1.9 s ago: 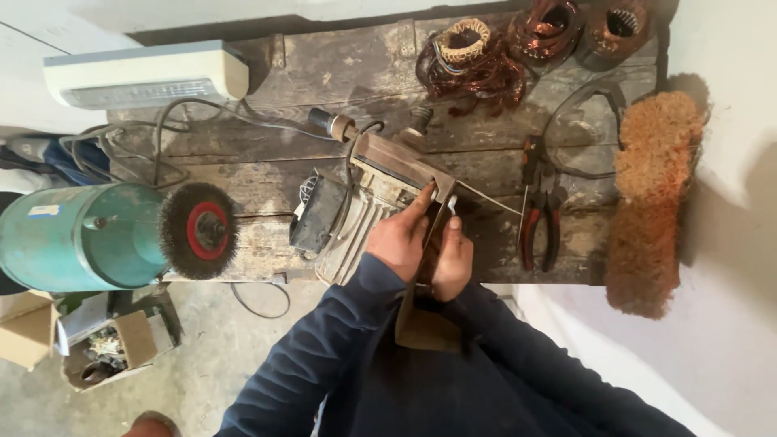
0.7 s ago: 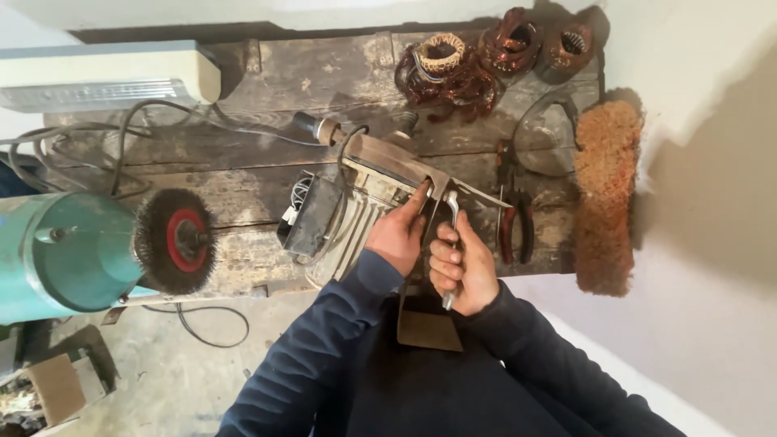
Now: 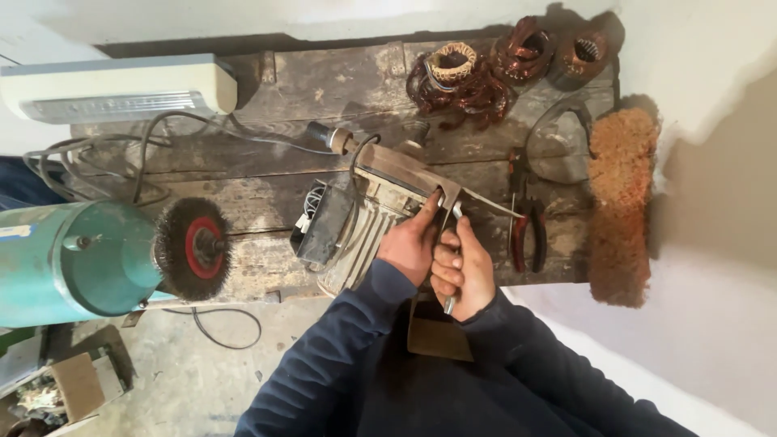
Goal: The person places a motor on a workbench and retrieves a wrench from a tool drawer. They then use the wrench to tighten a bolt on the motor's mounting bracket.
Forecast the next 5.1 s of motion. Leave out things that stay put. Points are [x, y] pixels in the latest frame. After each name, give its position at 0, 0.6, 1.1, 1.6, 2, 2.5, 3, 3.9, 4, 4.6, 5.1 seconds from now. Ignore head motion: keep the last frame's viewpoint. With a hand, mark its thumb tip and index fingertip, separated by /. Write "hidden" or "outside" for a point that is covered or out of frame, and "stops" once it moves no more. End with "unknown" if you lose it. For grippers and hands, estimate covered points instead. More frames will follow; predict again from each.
silver combination wrench: [456, 255] [452, 229] [451, 219] [457, 231] [463, 265] [453, 265] [452, 247] [448, 265] [447, 256] [454, 234] [453, 234]
second silver wrench: [441, 200] [443, 205] [440, 208] [437, 212] [439, 211] [434, 216] [439, 217] [441, 223] [440, 225] stops
left hand: [433, 230]/[437, 190] [436, 231]/[442, 191] [432, 238]/[439, 194] [430, 240]/[436, 198] [433, 241]/[434, 194] [441, 229]/[436, 196] [445, 239]/[436, 198] [448, 246]/[438, 206] [449, 245]/[439, 205] [443, 245]/[430, 212] [447, 248]/[440, 213]
right hand: [464, 218]/[456, 243] [449, 230]/[439, 232] [448, 222]/[445, 221] [460, 232]/[440, 234] [470, 231]/[460, 259] [450, 234]/[436, 244] [458, 240]/[449, 240] [436, 299]/[429, 264] [435, 282]/[441, 254] [452, 246]/[460, 227] [460, 235]/[451, 238]

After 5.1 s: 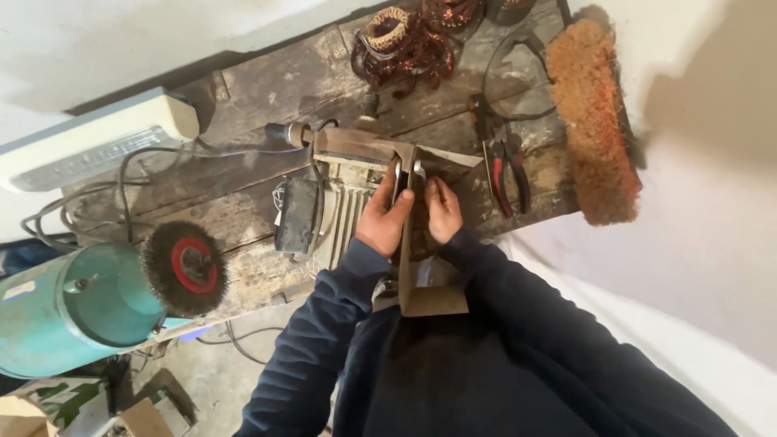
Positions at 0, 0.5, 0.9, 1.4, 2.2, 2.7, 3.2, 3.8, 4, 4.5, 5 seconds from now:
silver combination wrench: [424, 185] [450, 181] [437, 214] [427, 207] [418, 191] [420, 192] [423, 199] [427, 197] [425, 193] [442, 227] [436, 214]
right hand: [430, 184]/[423, 190] [452, 180]/[434, 176] [437, 183]/[429, 203] [427, 174]/[423, 196] [415, 197]/[408, 202] [414, 195]/[420, 190] [415, 201]/[421, 200] [431, 190]/[416, 199] [426, 192]/[416, 197] [444, 205]/[435, 221] [438, 183]/[429, 201]

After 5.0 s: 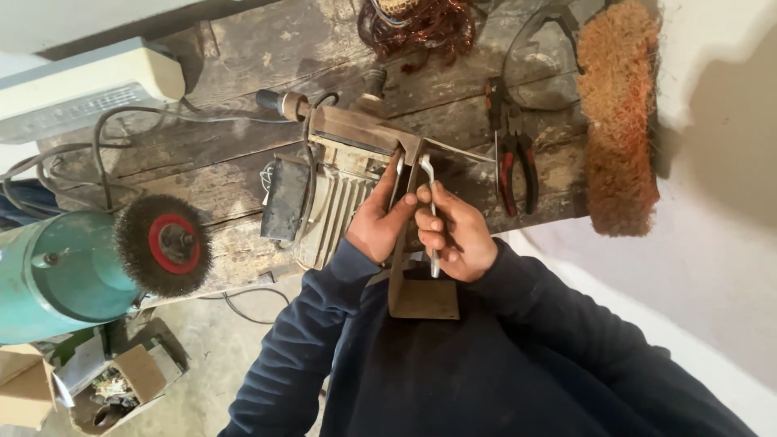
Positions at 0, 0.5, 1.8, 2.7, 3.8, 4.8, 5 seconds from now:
silver combination wrench: [433, 216] [442, 207] [430, 184] [441, 218] [436, 206] [437, 200] [435, 217]
second silver wrench: [398, 172] [399, 164] stops
left hand: [412, 197]/[398, 150] [411, 208]/[393, 147] [410, 211]/[391, 144] [408, 216]/[392, 149] [414, 207]/[394, 142] [405, 213]/[389, 144] [408, 210]/[389, 146]
right hand: [440, 181]/[428, 201] [440, 177]/[435, 192] [425, 187]/[414, 200] [440, 189]/[431, 215] [429, 178]/[420, 203] [438, 177]/[426, 192] [434, 187]/[427, 214]

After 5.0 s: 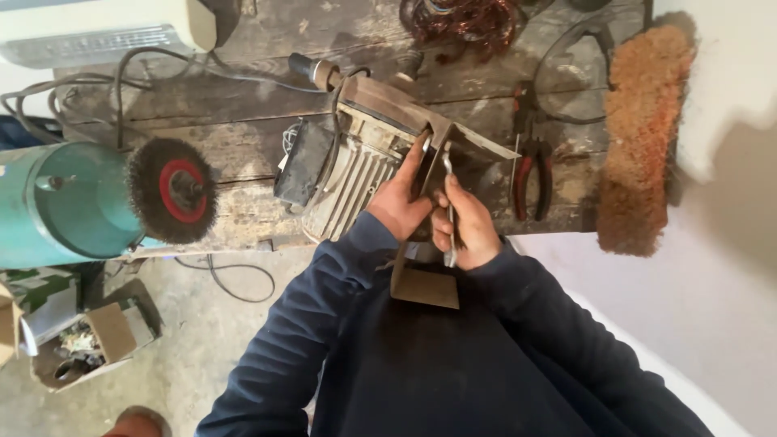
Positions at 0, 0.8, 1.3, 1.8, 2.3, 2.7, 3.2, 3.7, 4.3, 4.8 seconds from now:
silver combination wrench: [450, 209] [451, 194] [448, 203] [451, 168] [458, 211] [464, 208] [455, 203] [448, 198] [453, 175] [458, 198]
right hand: [454, 179]/[444, 205] [461, 158]/[445, 183] [447, 172]/[438, 196] [446, 170]/[450, 161] [462, 179]/[453, 205] [469, 165]/[452, 198] [457, 159]/[438, 185] [437, 185]/[431, 190] [446, 180]/[442, 160] [465, 185]/[449, 173]

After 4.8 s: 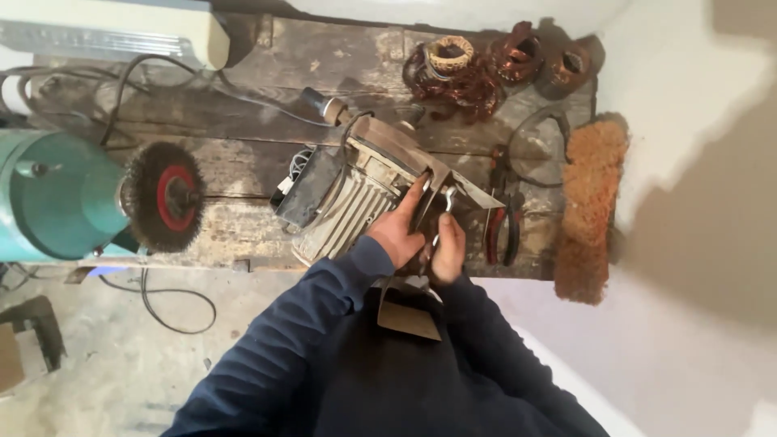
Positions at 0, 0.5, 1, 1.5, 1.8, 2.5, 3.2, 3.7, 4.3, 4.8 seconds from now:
silver combination wrench: [441, 228] [448, 240] [445, 224] [441, 230] [437, 213] [441, 212] [449, 233] [446, 224] [444, 235] [432, 207]
right hand: [449, 217]/[433, 205] [461, 211]/[453, 236] [460, 197]/[454, 214] [450, 198]/[439, 221] [439, 213]/[424, 237] [442, 220]/[419, 210] [460, 206]/[452, 227] [460, 199]/[446, 207] [452, 204]/[438, 224] [429, 205]/[428, 206]

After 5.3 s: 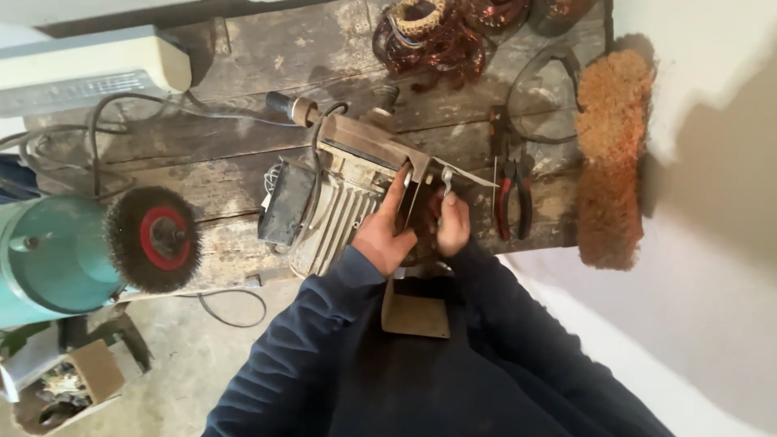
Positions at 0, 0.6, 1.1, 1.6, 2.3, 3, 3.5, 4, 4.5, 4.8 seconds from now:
silver combination wrench: [446, 197] [438, 228] [433, 226] [435, 194] [442, 235] [437, 229] [439, 229] [438, 233] [434, 197] [447, 229]
left hand: [408, 232]/[397, 165] [418, 223]/[403, 162] [418, 218]/[402, 159] [411, 232]/[402, 162] [412, 234]/[402, 164] [416, 223]/[403, 162] [423, 223]/[405, 162] [419, 227]/[408, 163] [411, 237]/[404, 169] [418, 234]/[405, 165]
right hand: [451, 202]/[438, 199] [448, 195]/[439, 220] [439, 192]/[429, 218] [427, 200]/[425, 186] [454, 200]/[440, 228] [449, 192]/[433, 218] [449, 194]/[436, 220] [431, 204]/[428, 226] [427, 200]/[426, 191] [461, 204]/[439, 227]

